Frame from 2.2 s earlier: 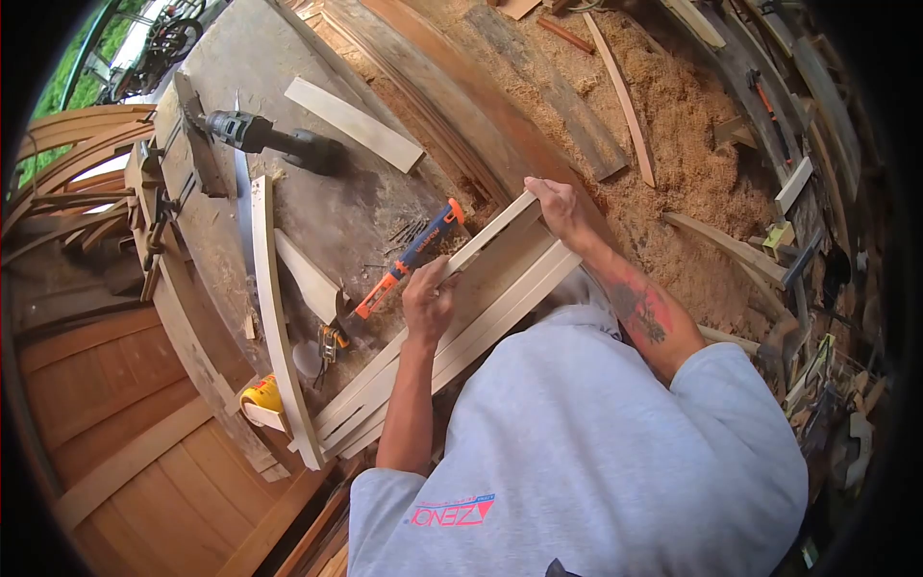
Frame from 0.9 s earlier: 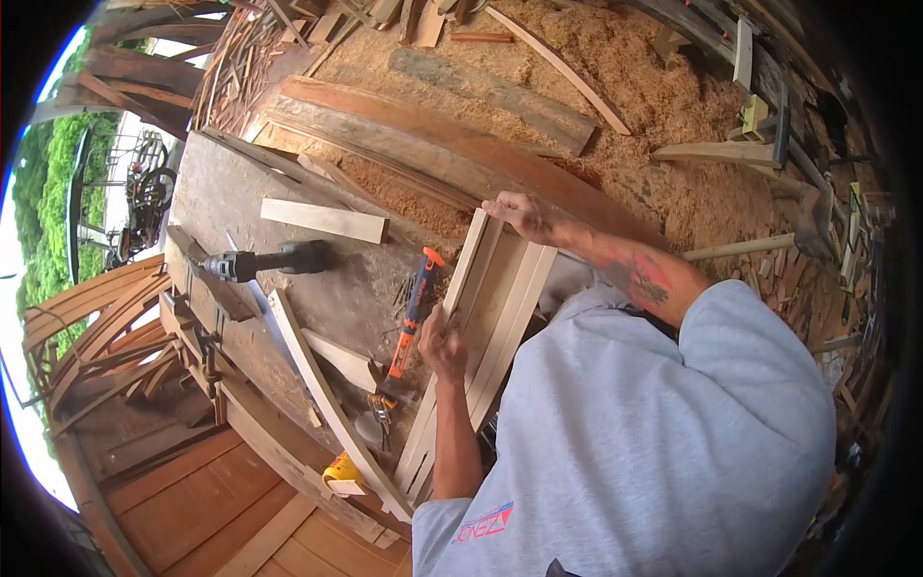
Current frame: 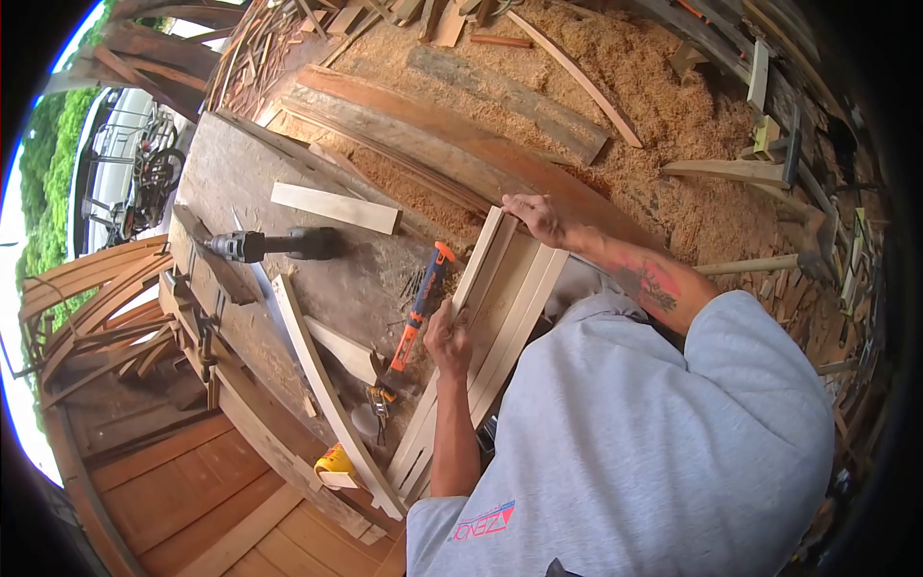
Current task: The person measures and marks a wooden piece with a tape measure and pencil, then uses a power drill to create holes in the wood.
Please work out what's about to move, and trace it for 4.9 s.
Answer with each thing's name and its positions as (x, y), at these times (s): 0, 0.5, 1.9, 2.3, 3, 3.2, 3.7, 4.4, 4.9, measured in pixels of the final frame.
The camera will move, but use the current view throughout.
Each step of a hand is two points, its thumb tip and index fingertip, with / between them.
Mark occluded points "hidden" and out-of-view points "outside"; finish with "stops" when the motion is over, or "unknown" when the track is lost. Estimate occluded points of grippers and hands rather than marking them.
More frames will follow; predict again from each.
tapered curved wooden piece: (476, 261) (477, 259) (476, 262) (465, 247) (498, 208) (503, 202) (514, 186) (500, 196) (490, 204)
left hand: (462, 310)/(449, 296) (464, 308)/(451, 293) (467, 307)/(452, 294) (444, 288)/(439, 266) (490, 193)/(481, 194) (516, 161)/(514, 158) (509, 151)/(509, 152) (508, 159)/(511, 158) (524, 148)/(493, 173)
right hand: (507, 196)/(504, 207) (505, 196)/(513, 213) (488, 210)/(487, 216) (496, 189)/(489, 215) (510, 173)/(493, 195) (510, 171)/(493, 185) (519, 166)/(497, 184) (529, 178)/(510, 182) (506, 175)/(487, 190)

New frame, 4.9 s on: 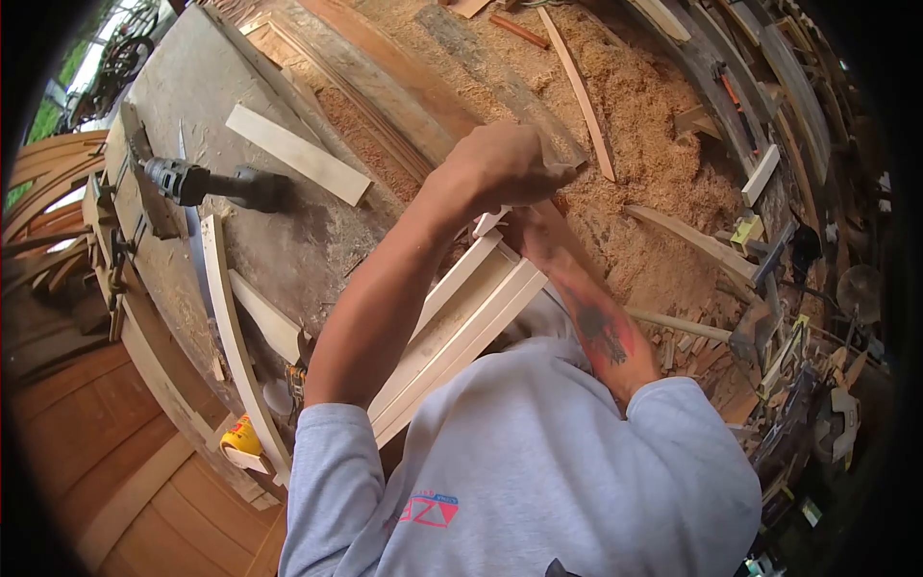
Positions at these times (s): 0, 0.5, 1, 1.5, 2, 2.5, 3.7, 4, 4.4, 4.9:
tapered curved wooden piece: (493, 218) (509, 193) (491, 207) (490, 210) (484, 217) (498, 215) (525, 209) stops
left hand: (570, 185)/(519, 194) (528, 202)/(522, 197) (484, 253)/(488, 211) (487, 256)/(486, 210) (483, 254)/(474, 224) (484, 257)/(477, 222) (484, 255)/(477, 212) stops
right hand: (515, 189)/(483, 193) (522, 182)/(478, 198) (514, 186)/(483, 192) (509, 186)/(478, 192) (498, 193)/(469, 209) (498, 187)/(498, 208) (520, 181)/(502, 196) stops

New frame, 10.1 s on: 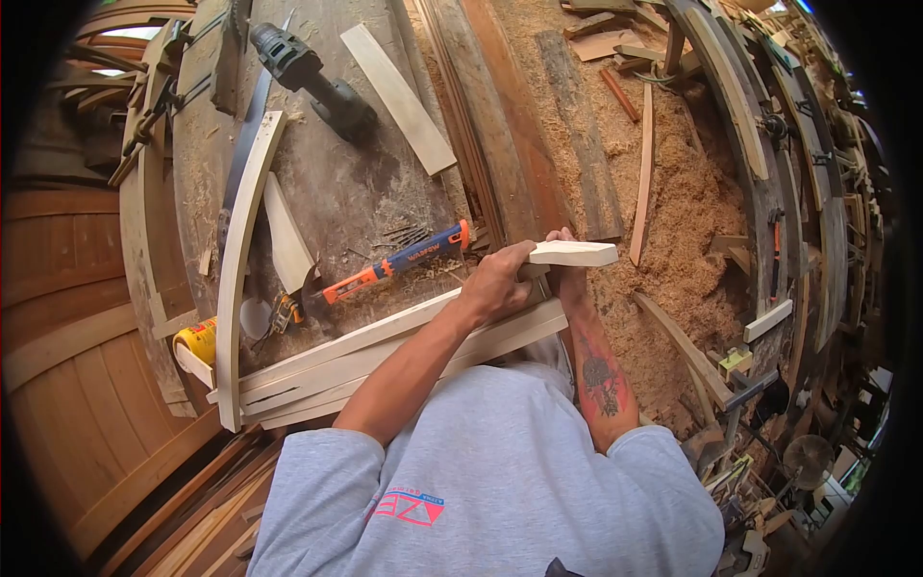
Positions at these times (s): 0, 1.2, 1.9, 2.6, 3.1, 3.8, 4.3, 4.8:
tapered curved wooden piece: (573, 254) (570, 249) (436, 258) (327, 341) (365, 367) (367, 355) (356, 366) (356, 366)
yellow and black tape measure: (286, 312) (286, 312) (286, 312) (286, 312) (286, 312) (286, 312) (286, 312) (297, 398)
yellow pencil: hidden hidden hidden hidden hidden hidden (431, 408) (387, 415)
left hand: (526, 274)/(537, 249) (529, 275)/(537, 244) (437, 254)/(478, 247) (375, 364)/(390, 359) (371, 366)/(366, 349) (378, 373)/(353, 330) (298, 323)/(268, 307) (304, 419)/(291, 384)
right hand: (568, 226)/(551, 235) (578, 227)/(547, 233) (511, 262)/(507, 235) (385, 309)/(383, 286) (438, 315)/(442, 312) unknown

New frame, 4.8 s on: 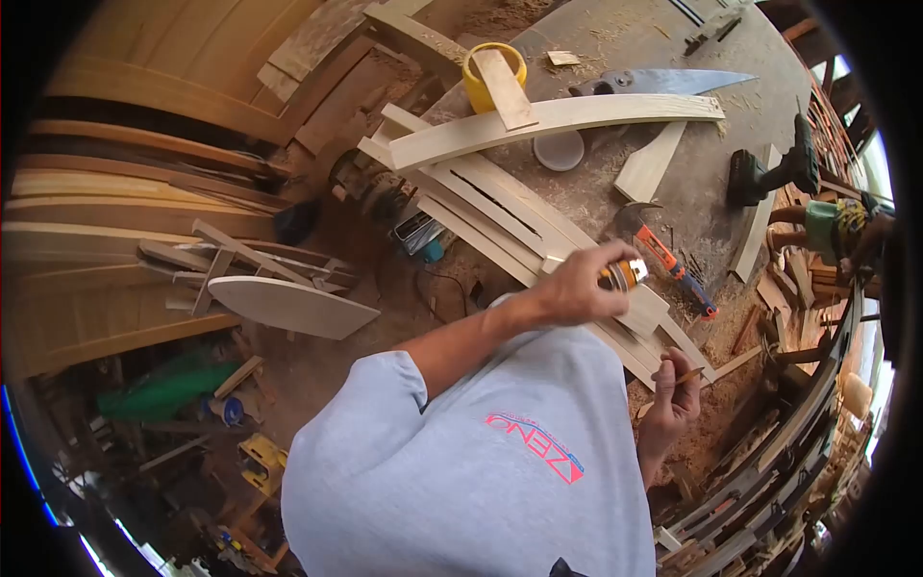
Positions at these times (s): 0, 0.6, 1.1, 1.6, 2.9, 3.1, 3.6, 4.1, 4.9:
yellow and black tape measure: (620, 274) (551, 358) (548, 292) (549, 241) (537, 237) stops
yellow pencil: (687, 376) (664, 368) (707, 371) (675, 333) (671, 358) (656, 354) (653, 349) stops
left hand: (620, 298)/(633, 262) (575, 383)/(559, 330) (568, 306)/(564, 293) (563, 247)/(557, 238) (551, 244)/(545, 231) stops
right hand: (664, 364)/(672, 349) (638, 381)/(650, 373) (686, 363)/(688, 358) (665, 320)/(666, 317) (679, 329)/(671, 319) (648, 322)/(650, 321) stops

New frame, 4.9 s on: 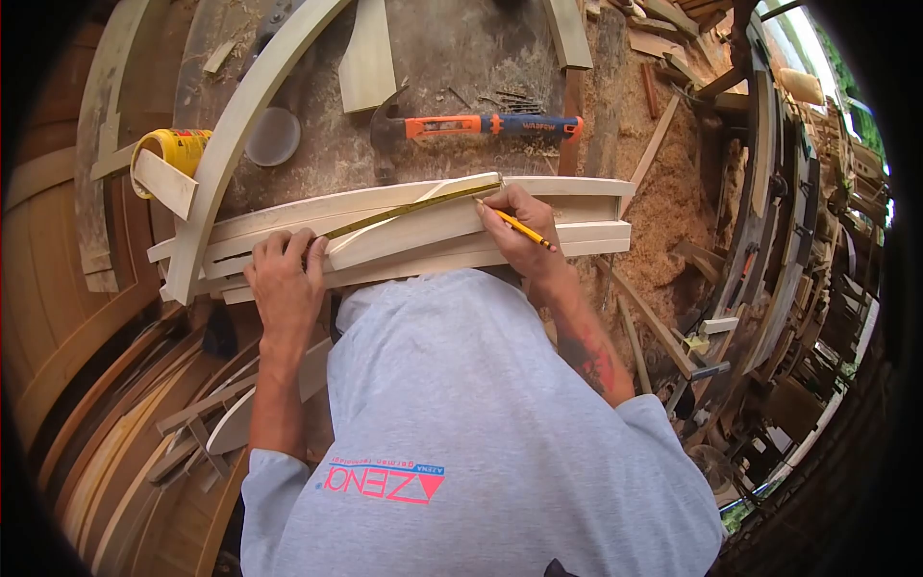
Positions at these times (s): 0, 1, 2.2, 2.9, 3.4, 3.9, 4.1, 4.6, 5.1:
tapered curved wooden piece: (428, 218) (445, 181) (438, 184) stops
yellow and black tape measure: (309, 244) (326, 297) (312, 288) (308, 284) (307, 281) (306, 280) (307, 281) (306, 281) (292, 271)
yellow pencil: (519, 226) (507, 234) (542, 257) (513, 249) (514, 244) (516, 242) (518, 241) (517, 240) (592, 222)
left hand: (321, 241)/(312, 234) (339, 283)/(334, 282) (320, 282)/(310, 278) (319, 277)/(309, 274) (319, 276)/(308, 272) (317, 274)/(307, 270) (317, 274)/(308, 270) (317, 274)/(307, 269) (304, 254)/(300, 249)
right hand: (484, 205)/(493, 208) (463, 233)/(500, 194) (501, 232)/(499, 227) (483, 236)/(483, 229) (485, 233)/(483, 230) (484, 232)/(481, 229) (483, 231)/(481, 226) (480, 233)/(481, 227) (555, 178)/(552, 170)

